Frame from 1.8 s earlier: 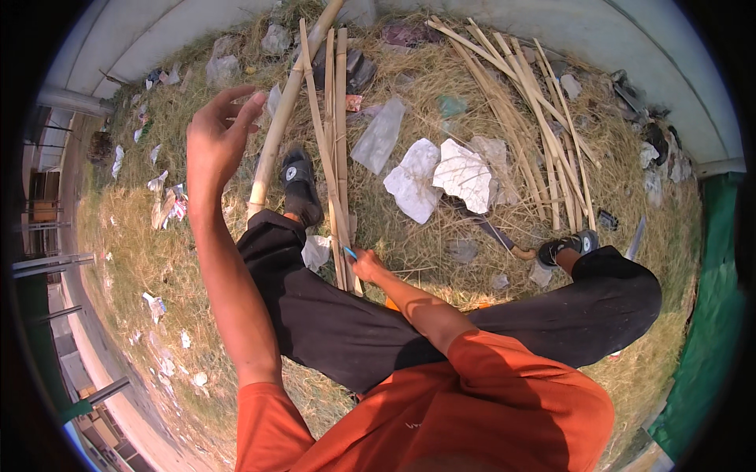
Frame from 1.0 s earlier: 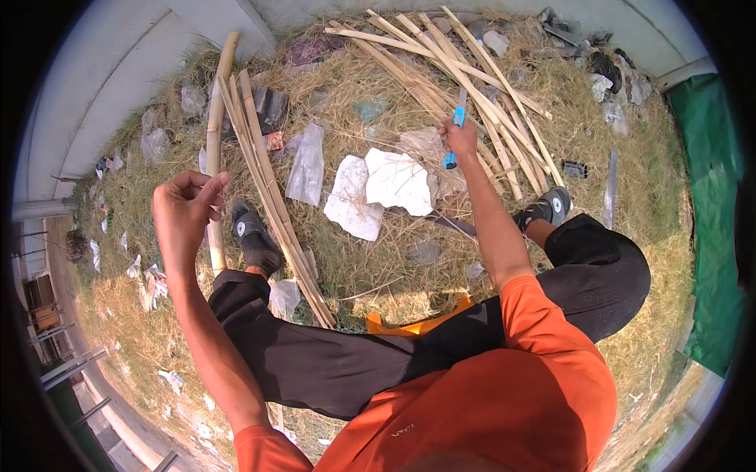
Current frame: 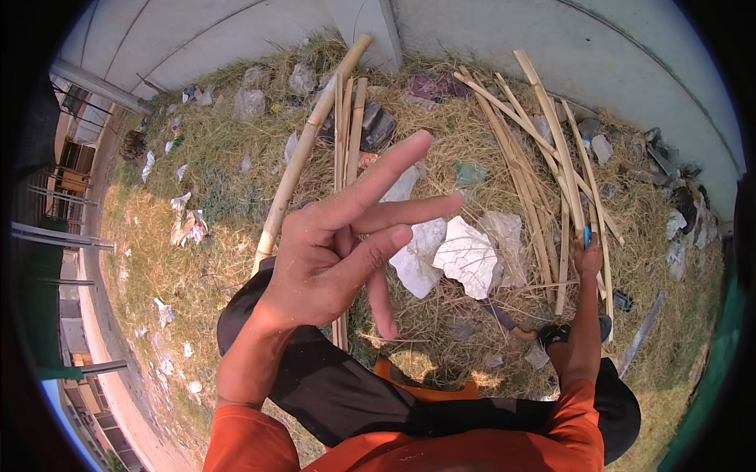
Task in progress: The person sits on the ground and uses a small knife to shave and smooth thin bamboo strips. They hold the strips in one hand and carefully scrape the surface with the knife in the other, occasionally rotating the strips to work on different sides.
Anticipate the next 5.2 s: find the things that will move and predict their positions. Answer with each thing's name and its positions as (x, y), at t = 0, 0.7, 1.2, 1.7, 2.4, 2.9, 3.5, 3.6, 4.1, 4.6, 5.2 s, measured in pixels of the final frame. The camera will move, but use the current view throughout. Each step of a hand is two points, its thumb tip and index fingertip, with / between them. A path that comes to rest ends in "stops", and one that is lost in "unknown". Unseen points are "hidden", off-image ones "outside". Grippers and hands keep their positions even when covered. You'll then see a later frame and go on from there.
blue utility knife: (587, 235) (417, 248) (524, 310) (488, 301) (509, 302) (455, 193) (483, 238) (422, 353) outside outside (487, 412)
wide bamboo strip: (560, 147) (353, 177) (308, 180) (389, 151) (347, 101) (311, 246) (318, 280) (326, 290) (406, 322) (425, 316) (427, 326)
left hand: (392, 253)/(409, 147) (205, 109)/(234, 96) (32, 271)/(32, 219) (117, 175)/(297, 54) unknown
right hand: (576, 240)/(587, 234) (397, 265)/(402, 252) (508, 321)/(507, 298) (479, 328)/(482, 311) (445, 339)/(497, 289) (450, 211)/(461, 198) (456, 267)/(466, 243) (409, 394)/(414, 350) outside outside (464, 432)/(477, 419)

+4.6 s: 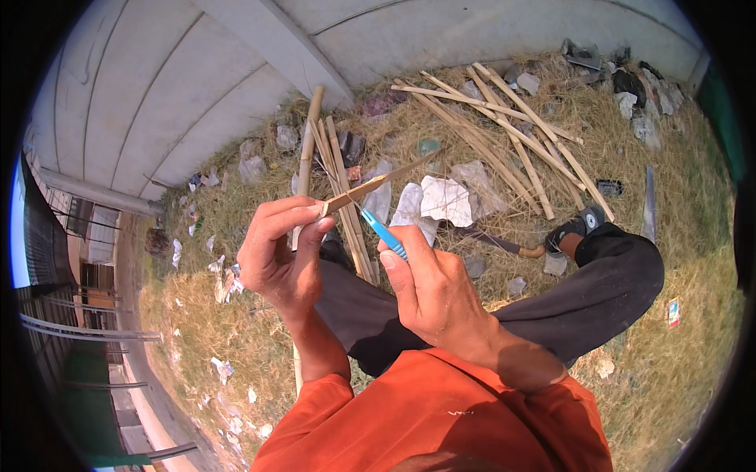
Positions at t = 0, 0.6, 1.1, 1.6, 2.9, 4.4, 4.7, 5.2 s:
blue utility knife: (378, 229) (431, 213) (381, 252) (397, 251) (389, 241) (459, 213) (366, 243) (403, 220)
wide bamboo strip: (376, 183) (386, 190) (387, 188) (391, 196) (396, 185) (387, 192) (386, 192) (390, 187)
left hand: (328, 216)/(310, 208) (325, 221)/(315, 215) (337, 224)/(324, 216) (338, 233)/(328, 227) (346, 226)/(326, 219) (330, 229)/(311, 220) (325, 232)/(306, 227) (341, 230)/(319, 223)
right hand: (383, 261)/(389, 244) (425, 234)/(435, 229) (392, 281)/(403, 265) (408, 275)/(416, 262) (394, 268)/(409, 260) (455, 229)/(463, 229) (374, 263)/(389, 263) (403, 240)/(419, 249)

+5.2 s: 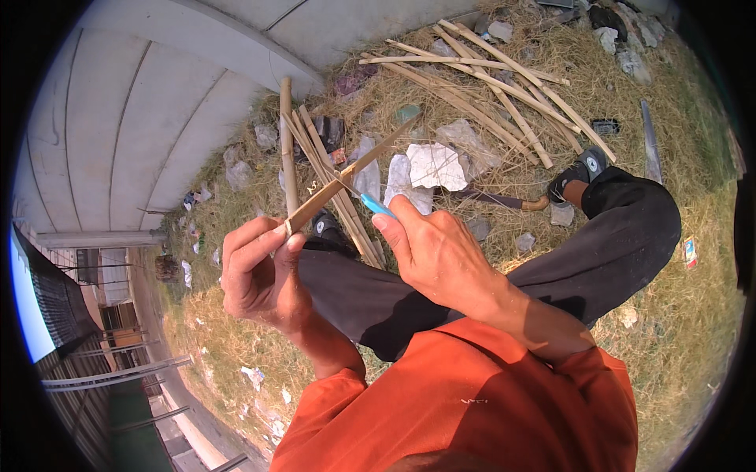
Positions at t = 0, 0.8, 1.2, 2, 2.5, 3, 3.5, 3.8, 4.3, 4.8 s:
blue utility knife: (373, 205) (351, 240) (356, 232) (356, 236) (359, 236) (370, 203) (394, 181) (384, 174) (339, 212) (346, 279)
wide bamboo strip: (347, 175) (346, 179) (356, 181) (359, 180) (363, 180) (352, 183) (357, 180) (341, 167) (341, 183) (255, 273)
left hand: (305, 232)/(279, 231) (308, 231)/(284, 228) (314, 231)/(289, 228) (316, 229)/(292, 227) (315, 231)/(292, 227) (308, 232)/(284, 229) (306, 235)/(285, 232) (281, 218)/(263, 216) (135, 307)/(176, 256) (101, 441)/(110, 386)
right hand: (376, 228)/(399, 232) (361, 261)/(383, 257) (370, 247)/(394, 247) (365, 254)/(394, 254) (377, 240)/(398, 245) (375, 227)/(398, 227) (401, 194)/(417, 201) (390, 184)/(404, 197) (345, 225)/(363, 227) (351, 293)/(371, 288)

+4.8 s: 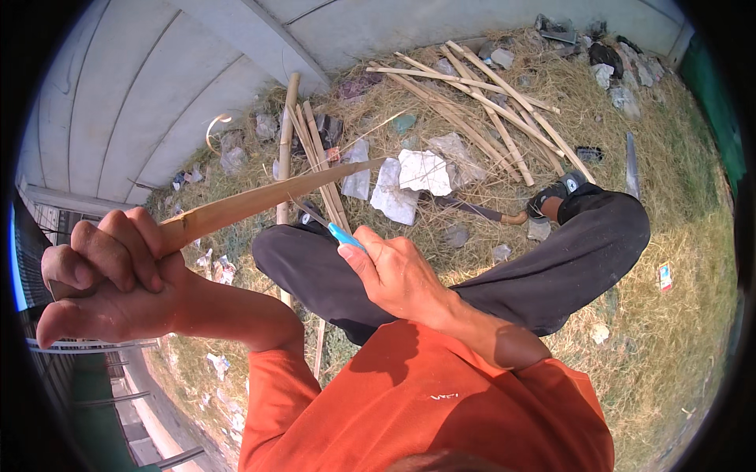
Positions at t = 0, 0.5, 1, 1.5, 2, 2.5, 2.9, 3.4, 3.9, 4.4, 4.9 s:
blue utility knife: (341, 236) (325, 201) (290, 205) (277, 234) (328, 227) (276, 240) (341, 215) (320, 207) (350, 209) (330, 169) (342, 172)
wide bamboo strip: (272, 195) (276, 188) (265, 178) (255, 197) (253, 212) (246, 214) (251, 214) (265, 206) (258, 192) (241, 154) (242, 162)
left hand: (54, 345)/(88, 273) (108, 253)/(173, 201) (102, 242)/(156, 208) (124, 302)/(170, 266) (118, 304)/(172, 275) (129, 299)/(176, 262) (135, 286)/(182, 252) (123, 285)/(170, 250) (101, 253)/(143, 222) (100, 154)/(137, 142) (120, 145)/(136, 153)
right hand: (345, 247)/(362, 250) (326, 216)/(344, 227) (303, 209)/(323, 223) (281, 246)/(300, 245) (330, 237)/(348, 250) (282, 256)/(301, 257) (343, 226)/(361, 240) (324, 216)/(342, 227) (350, 213)/(366, 226) (331, 174)/(344, 189) (347, 172)/(360, 186)

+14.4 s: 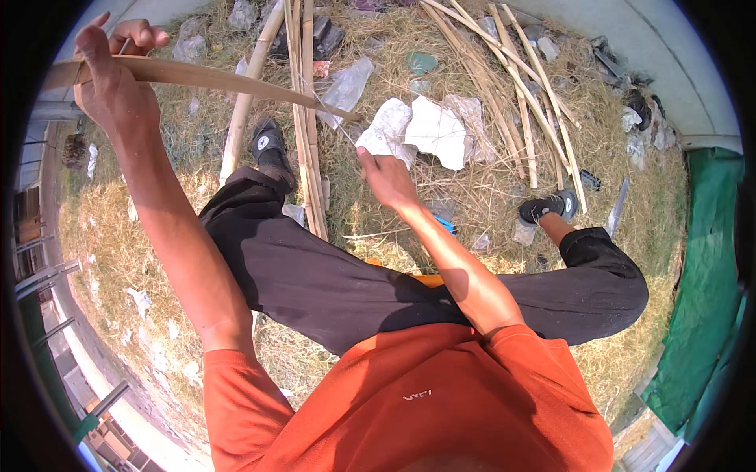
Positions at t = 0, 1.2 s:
wide bamboo strip: (219, 79) (288, 80)
dark machete with wooden handle: (337, 125) (366, 74)
right hand: (364, 149)/(371, 176) (384, 119)/(379, 162)

